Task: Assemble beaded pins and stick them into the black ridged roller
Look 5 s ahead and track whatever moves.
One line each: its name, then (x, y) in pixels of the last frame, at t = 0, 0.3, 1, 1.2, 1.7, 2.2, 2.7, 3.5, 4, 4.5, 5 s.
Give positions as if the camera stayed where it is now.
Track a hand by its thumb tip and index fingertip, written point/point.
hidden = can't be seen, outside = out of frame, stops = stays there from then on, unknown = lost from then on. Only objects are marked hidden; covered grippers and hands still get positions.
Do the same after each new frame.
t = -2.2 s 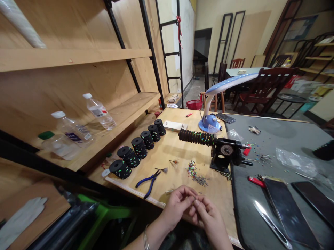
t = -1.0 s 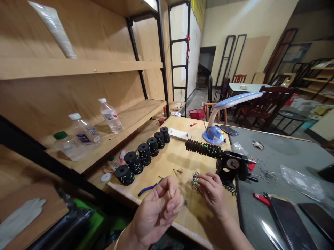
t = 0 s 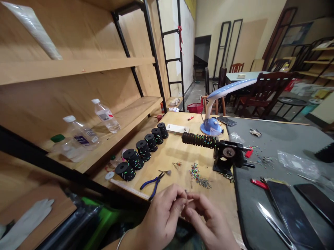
left hand: (183, 199)/(186, 206) (188, 197)/(190, 204) (181, 196)/(185, 195) (190, 203)/(186, 205) (193, 208)/(189, 213) (194, 211)/(191, 215) (198, 209)/(193, 214) (194, 205)/(190, 209) (193, 206)/(190, 210) (193, 207)/(190, 211) (191, 209)/(192, 213)
right hand: (187, 209)/(181, 200) (193, 210)/(195, 222) (200, 206)/(200, 214) (199, 207)/(198, 214) (196, 207)/(195, 216) (195, 206)/(195, 215) (196, 206)/(196, 215) (191, 211)/(195, 223) (192, 209)/(195, 222) stops

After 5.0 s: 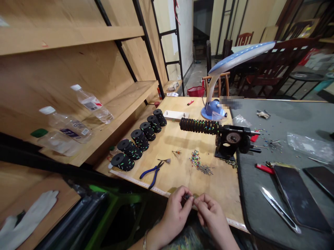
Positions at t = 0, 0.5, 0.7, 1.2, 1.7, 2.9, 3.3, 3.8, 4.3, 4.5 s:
left hand: (192, 197)/(193, 200) (194, 197)/(194, 201) (195, 196)/(192, 200) (197, 197)/(193, 201) (195, 195)/(192, 197) (190, 196)/(192, 198) (190, 200)/(194, 201) (191, 202)/(196, 203) (193, 200)/(194, 203) (196, 205)/(194, 204)
right hand: (194, 196)/(197, 207) (196, 196)/(198, 205) (197, 196)/(198, 206) (195, 196)/(196, 203) (194, 198)/(197, 206) (193, 198)/(198, 209) (194, 196)/(198, 207) (194, 195)/(195, 200) (201, 191)/(202, 202) (201, 191)/(202, 202)

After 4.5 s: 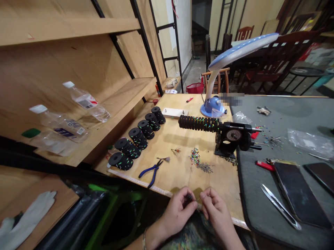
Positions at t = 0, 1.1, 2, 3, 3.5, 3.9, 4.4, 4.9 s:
gray pin bundle with white stem: (188, 198) (185, 190) (187, 196) (190, 197) (191, 198) (192, 201) (191, 191) (191, 192)
left hand: (197, 203)/(194, 202) (193, 193)/(193, 192) (198, 195)/(196, 194) (194, 194)/(192, 190) (200, 195)/(194, 196) (201, 196)/(196, 198) (198, 193)/(194, 195) (200, 195)/(194, 198)
right hand: (201, 190)/(203, 201) (196, 200)/(200, 208) (205, 197)/(206, 206) (203, 193)/(203, 201) (201, 193)/(201, 200) (198, 194)/(199, 199) (202, 194)/(202, 201) (193, 199)/(197, 210)

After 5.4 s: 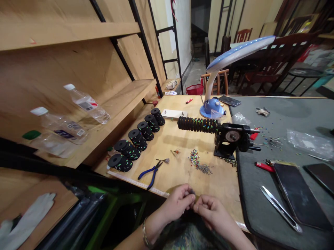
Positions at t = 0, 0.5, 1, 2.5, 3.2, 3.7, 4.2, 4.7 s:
gray pin bundle with white stem: (190, 192) (190, 191) (190, 191) (191, 198) (184, 191) (185, 193) (187, 194) (183, 187)
left hand: (198, 196)/(193, 197) (197, 196)/(193, 197) (197, 196)/(193, 197) (197, 203)/(197, 202) (190, 189)/(192, 192) (179, 175)/(183, 177) (200, 190)/(197, 194) (195, 185)/(193, 190)
right hand: (191, 204)/(198, 211) (190, 203)/(198, 210) (190, 203)/(198, 210) (201, 194)/(205, 201) (194, 200)/(198, 207) (199, 195)/(202, 204) (199, 195)/(202, 204) (212, 186)/(206, 181)

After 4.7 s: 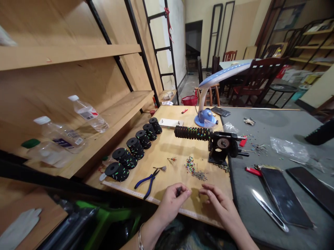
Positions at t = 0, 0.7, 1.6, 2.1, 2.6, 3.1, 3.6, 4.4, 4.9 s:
gray pin bundle with white stem: (180, 192) (180, 203) (173, 181) stops
gray pin bundle with brown stem: (162, 169) (162, 169) (163, 168) (171, 178) (187, 199) (189, 200) (190, 198) (185, 199) (184, 198)
left hand: (191, 190)/(189, 197) (187, 201)/(190, 206) (162, 168)/(166, 166) (173, 178)/(170, 182) (191, 201)/(185, 204) (193, 203)/(186, 206) (191, 203)/(188, 205) (195, 202)/(189, 205) (192, 201)/(187, 204)
right hand: (207, 190)/(201, 186) (187, 201)/(184, 196) (196, 196)/(196, 205) (192, 198)/(193, 206) (190, 201)/(191, 209) (189, 202)/(190, 209) (190, 202)/(189, 205) (193, 200)/(194, 209) (186, 207)/(194, 217)

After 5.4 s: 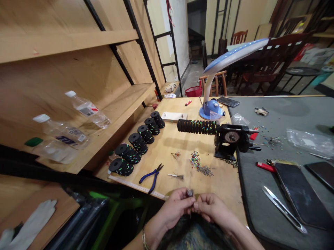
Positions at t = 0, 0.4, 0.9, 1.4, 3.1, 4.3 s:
right hand: (192, 202)/(199, 213) (192, 201)/(198, 211) (193, 199)/(196, 209) (191, 204)/(200, 212) (214, 184)/(198, 179) (197, 198)/(196, 202)

